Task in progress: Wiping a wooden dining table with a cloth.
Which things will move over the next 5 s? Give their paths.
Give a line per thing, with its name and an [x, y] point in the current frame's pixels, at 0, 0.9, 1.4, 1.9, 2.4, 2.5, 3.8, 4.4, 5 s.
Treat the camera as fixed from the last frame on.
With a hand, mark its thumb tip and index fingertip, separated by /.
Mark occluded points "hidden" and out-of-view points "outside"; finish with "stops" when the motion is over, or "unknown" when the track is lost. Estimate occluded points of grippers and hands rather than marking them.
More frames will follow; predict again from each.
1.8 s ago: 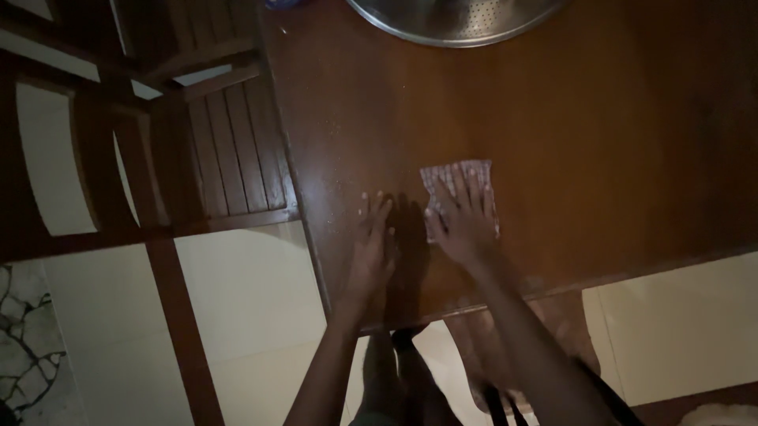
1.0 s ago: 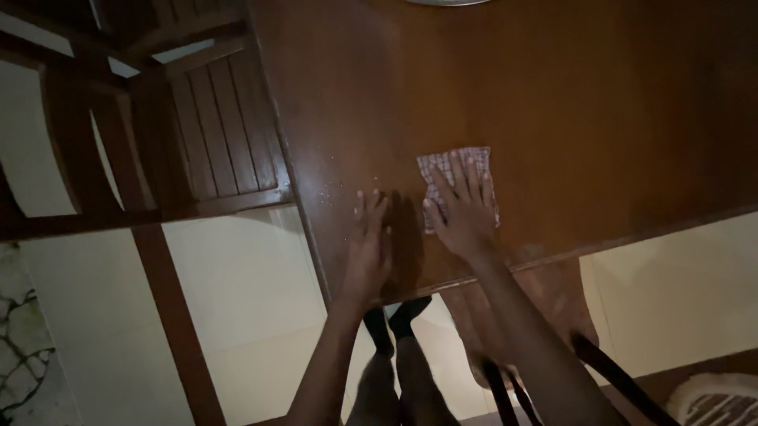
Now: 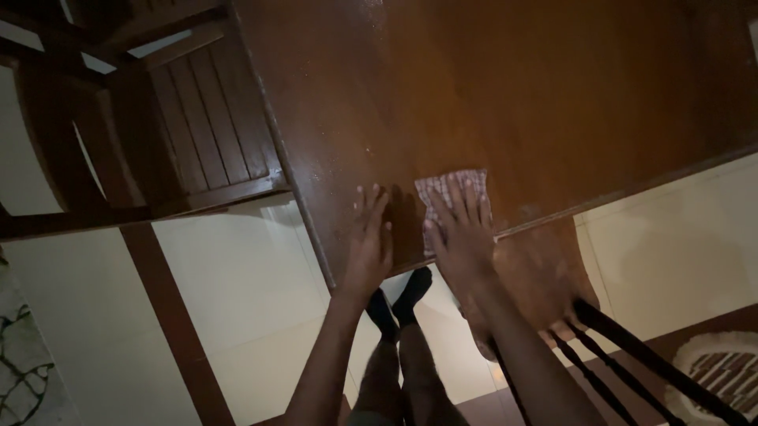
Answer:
red and white checkered cloth: [455, 212] [452, 193] [451, 153] [430, 96] [410, 39] [404, 33] [380, 26] [382, 43] [388, 56]
left hand: [385, 226]/[385, 195] [386, 210]/[385, 181] [379, 181]/[375, 148] [357, 124]/[352, 83] [334, 99]/[326, 57] [326, 93]/[317, 49] [310, 97]/[298, 50] [306, 104]/[294, 59] [310, 120]/[298, 76]
right hand: [430, 222]/[434, 189] [424, 202]/[431, 167] [422, 163]/[427, 125] [398, 108]/[407, 66] [378, 54]/[385, 8] [371, 45]/outside [349, 42]/outside [352, 64]/[356, 18] [358, 72]/[363, 28]

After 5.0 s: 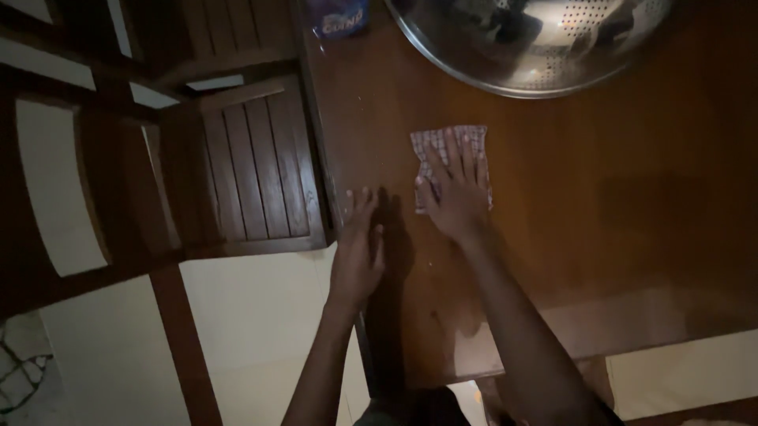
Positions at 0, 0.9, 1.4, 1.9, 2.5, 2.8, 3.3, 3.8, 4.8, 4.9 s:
red and white checkered cloth: [451, 169] [438, 197] [439, 209] [438, 211] [448, 236] [449, 210] [451, 235] [455, 238] [448, 180] [444, 174]
left hand: [377, 229]/[373, 193] [376, 238]/[376, 205] [380, 239]/[377, 208] [378, 243]/[376, 210] [379, 249]/[378, 219] [383, 253]/[383, 221] [382, 256]/[382, 226] [387, 253]/[386, 222] [386, 224]/[382, 191] [379, 216]/[375, 182]
right hand: [421, 180]/[431, 142] [409, 207]/[417, 173] [412, 221]/[418, 188] [408, 224]/[415, 190] [421, 247]/[428, 214] [422, 220]/[429, 187] [424, 246]/[431, 213] [430, 245]/[437, 213] [424, 186]/[427, 151] [419, 179]/[422, 144]

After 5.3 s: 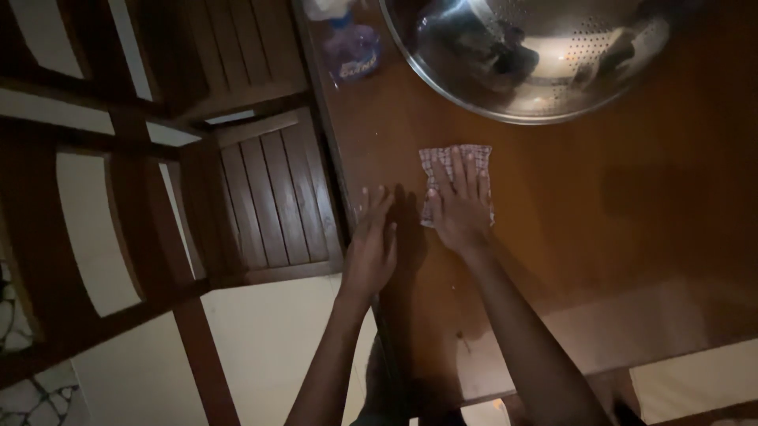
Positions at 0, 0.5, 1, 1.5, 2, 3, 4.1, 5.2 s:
red and white checkered cloth: [456, 186] [444, 148] [420, 147] [410, 131] [410, 137] [425, 173] [436, 229] [443, 257]
left hand: [391, 226]/[391, 193] [368, 201]/[364, 168] [356, 192]/[352, 159] [354, 188]/[351, 154] [353, 190]/[348, 158] [356, 222]/[351, 191] [376, 269]/[367, 242] [372, 288]/[367, 261]
right hand: [433, 192]/[439, 158] [420, 154]/[425, 119] [398, 161]/[400, 126] [387, 144]/[388, 111] [384, 150]/[387, 117] [400, 188]/[403, 152] [412, 241]/[414, 207] [418, 270]/[423, 236]

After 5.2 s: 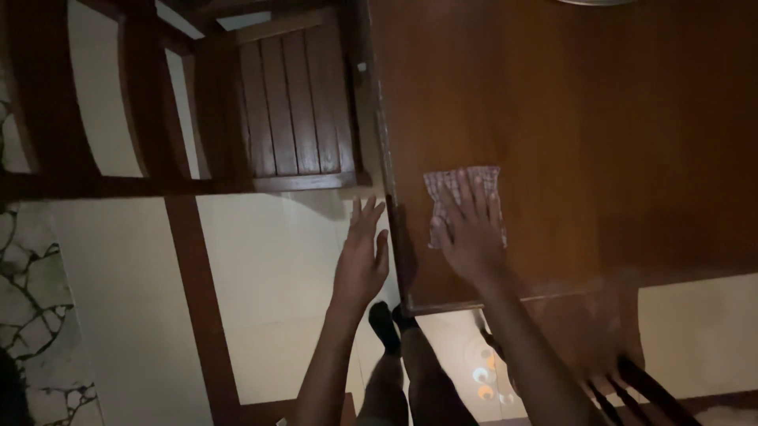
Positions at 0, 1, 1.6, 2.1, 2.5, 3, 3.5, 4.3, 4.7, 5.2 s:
red and white checkered cloth: [465, 207] [466, 177] [453, 225] [446, 209] [442, 188] [438, 140] [421, 78] outside outside [408, 14]
left hand: [385, 234]/[382, 205] [387, 243]/[389, 218] [386, 253]/[389, 228] [381, 245]/[384, 220] [382, 225]/[384, 200] [389, 177]/[386, 150] [368, 129]/[368, 95] [354, 64]/[358, 23] [352, 74]/[356, 44] [350, 83]/[351, 50]
right hand: [437, 219]/[446, 183] [447, 185]/[446, 152] [435, 238]/[435, 205] [425, 216]/[427, 182] [419, 196]/[422, 162] [417, 151]/[415, 115] [398, 90]/[398, 52] [402, 5]/outside [424, 1]/outside [385, 29]/outside

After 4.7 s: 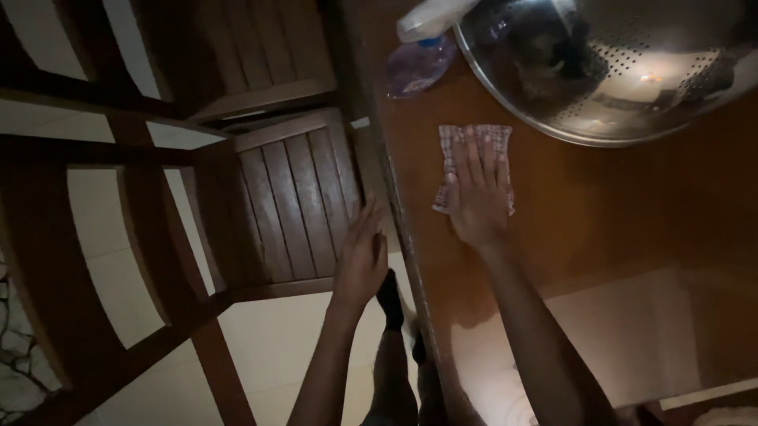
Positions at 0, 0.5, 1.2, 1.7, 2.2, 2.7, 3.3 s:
red and white checkered cloth: [475, 168] [437, 185] [432, 264] [444, 313] [451, 350] [448, 379] [446, 413]
left hand: [381, 236]/[385, 208] [380, 246]/[380, 215] [389, 306]/[388, 281] [393, 354]/[393, 329] [387, 400]/[390, 376] outside/[409, 404] outside/[416, 406]
right hand: [453, 175]/[460, 137] [415, 198]/[419, 160] [413, 276]/[413, 239] [425, 325]/[425, 287] [430, 363]/[434, 324] [436, 393]/[435, 358] [457, 407]/[445, 369]

